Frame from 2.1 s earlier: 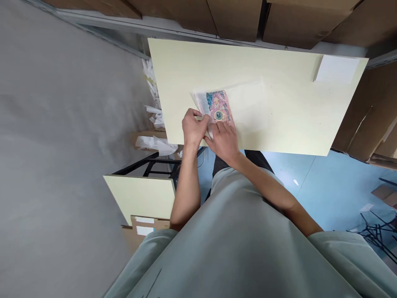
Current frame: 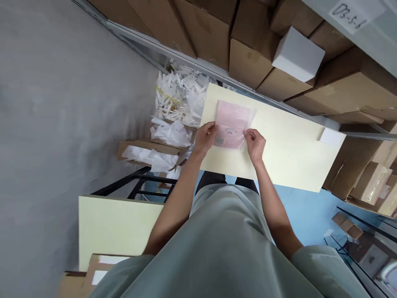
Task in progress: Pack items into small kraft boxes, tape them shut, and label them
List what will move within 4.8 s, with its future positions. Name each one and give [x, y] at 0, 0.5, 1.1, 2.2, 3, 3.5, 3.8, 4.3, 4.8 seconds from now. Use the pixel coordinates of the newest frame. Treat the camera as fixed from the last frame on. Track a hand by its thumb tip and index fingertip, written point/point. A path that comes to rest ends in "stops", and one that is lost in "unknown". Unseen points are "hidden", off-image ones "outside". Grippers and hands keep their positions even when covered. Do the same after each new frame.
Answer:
pink packet in translucent sleeve: [233, 126] [225, 118] [228, 120] stops
small kraft box with white labels: [105, 270] [105, 270] [105, 270] [116, 271] [123, 269] [244, 221] [275, 191] [284, 169] [280, 161]
left hand: [220, 127]/[221, 126] [213, 117]/[213, 112] [174, 207]/[172, 192] outside outside [215, 284]/[213, 259] [257, 208]/[250, 191] [264, 157]/[262, 152] [254, 154]/[242, 123]
right hand: [244, 130]/[244, 134] [239, 124]/[238, 125] [217, 183]/[216, 170] [139, 283]/[141, 270] [167, 277]/[180, 255] [280, 217]/[277, 203] [306, 197]/[301, 187] [303, 180]/[302, 170] [308, 179]/[302, 176]

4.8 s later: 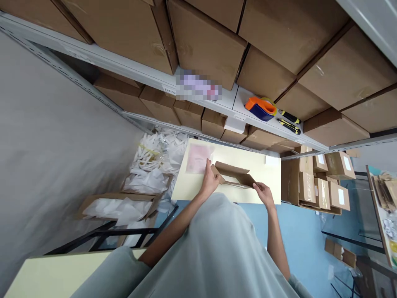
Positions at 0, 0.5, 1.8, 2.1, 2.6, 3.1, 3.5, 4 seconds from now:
small kraft box with white labels: [234, 175] [247, 177] [251, 178] [249, 175] [239, 176] [247, 176] [256, 188] [256, 188]
orange and blue tape dispenser: [261, 108] [261, 108] [261, 108] [261, 108] [261, 108] [261, 108] [259, 104] [255, 140]
left hand: [219, 175]/[209, 158] [222, 183]/[223, 174] [236, 173]/[233, 171] [240, 168]/[233, 160] [229, 172]/[223, 166] [231, 159]/[224, 151] [261, 115]/[262, 107] [250, 156]/[246, 150]
right hand: [254, 184]/[253, 185] [259, 174]/[259, 181] [254, 176]/[254, 174] [252, 173]/[251, 173] [245, 173]/[245, 173] [252, 158]/[252, 155] [258, 114]/[260, 107] [257, 149]/[250, 144]

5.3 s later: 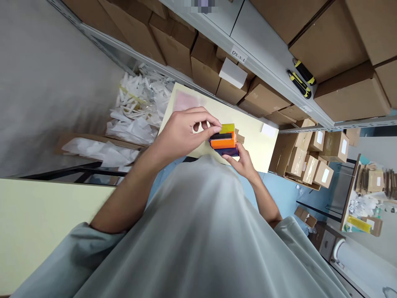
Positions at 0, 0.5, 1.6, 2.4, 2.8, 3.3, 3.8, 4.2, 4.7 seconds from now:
orange and blue tape dispenser: [225, 141] [236, 145] [236, 149] [228, 138] [228, 138] [226, 138] [248, 148] [261, 154] [245, 153]
left hand: [214, 130]/[210, 125] [236, 146]/[238, 138] [207, 133]/[207, 134] [204, 130]/[203, 131] [208, 132]/[205, 129] [212, 131]/[211, 132] stops
right hand: [220, 156]/[225, 149] [229, 162]/[235, 152] [239, 155]/[243, 154] [226, 141]/[233, 142] [224, 141]/[233, 142] [224, 142]/[232, 144] [248, 153]/[252, 152] [263, 159]/[266, 160] [248, 157]/[249, 156]

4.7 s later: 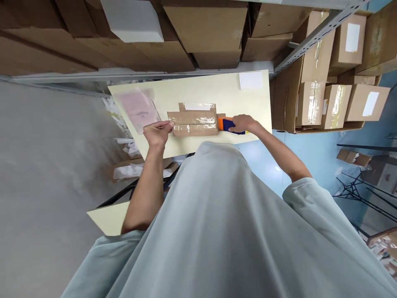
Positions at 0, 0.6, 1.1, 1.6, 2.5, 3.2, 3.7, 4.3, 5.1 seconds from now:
small kraft box with white labels: [195, 122] [195, 122] [195, 122] [195, 122] [197, 123] [191, 110] [191, 117] [192, 121] [191, 117]
orange and blue tape dispenser: [231, 125] [226, 108] outside outside hidden outside stops
left hand: [172, 124]/[170, 124] [164, 115]/[159, 107] outside [141, 72]/[106, 22] [188, 124]/[178, 124] [173, 135]/[175, 128] [166, 120]/[168, 112] [161, 124]/[160, 126] [180, 133]/[184, 135]
right hand: [230, 131]/[234, 128] [224, 111]/[226, 110] outside outside [205, 123]/[215, 116] [216, 124]/[214, 121] [212, 108]/[213, 108] [219, 118]/[221, 116] [210, 101]/[205, 100]

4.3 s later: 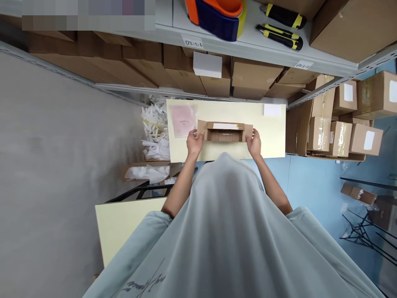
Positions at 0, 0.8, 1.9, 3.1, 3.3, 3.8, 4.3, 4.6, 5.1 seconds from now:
pink packet in translucent sleeve: [183, 120] [183, 120] [163, 120] [228, 126] [229, 126] stops
small kraft box with white labels: [225, 132] [225, 129] [229, 129] [229, 129] [229, 129] [229, 129] [233, 129] [227, 130] [226, 129]
left hand: [203, 131]/[201, 133] [214, 141]/[217, 142] [161, 121]/[156, 129] [219, 123]/[224, 121] [221, 123]/[225, 120] [219, 134]/[222, 132] [210, 138]/[206, 136] [213, 136]/[212, 135] [215, 136]/[211, 122]
right hand: [247, 133]/[248, 131] [243, 120]/[237, 119] unknown

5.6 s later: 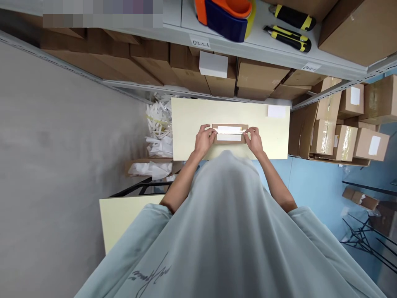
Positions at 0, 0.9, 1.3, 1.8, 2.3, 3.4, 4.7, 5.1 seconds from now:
small kraft box with white labels: [230, 133] [223, 132] [209, 140] stops
orange and blue tape dispenser: [225, 17] [225, 17] [220, 8] [229, 44] [217, 105] [214, 135] [246, 132] [248, 133]
left hand: [215, 133]/[217, 133] [212, 128]/[212, 130] [212, 24]/[222, 28] [213, 86]/[213, 79] [202, 128]/[204, 124] [180, 127]/[186, 130] [207, 132]/[209, 135] [214, 132]/[214, 133]
right hand: [244, 134]/[244, 132] [245, 126]/[240, 126] [226, 25]/[228, 3] [214, 58]/[223, 52] [203, 117]/[209, 116] [207, 151]/[215, 141] [240, 140]/[247, 137] [243, 139]/[248, 138]

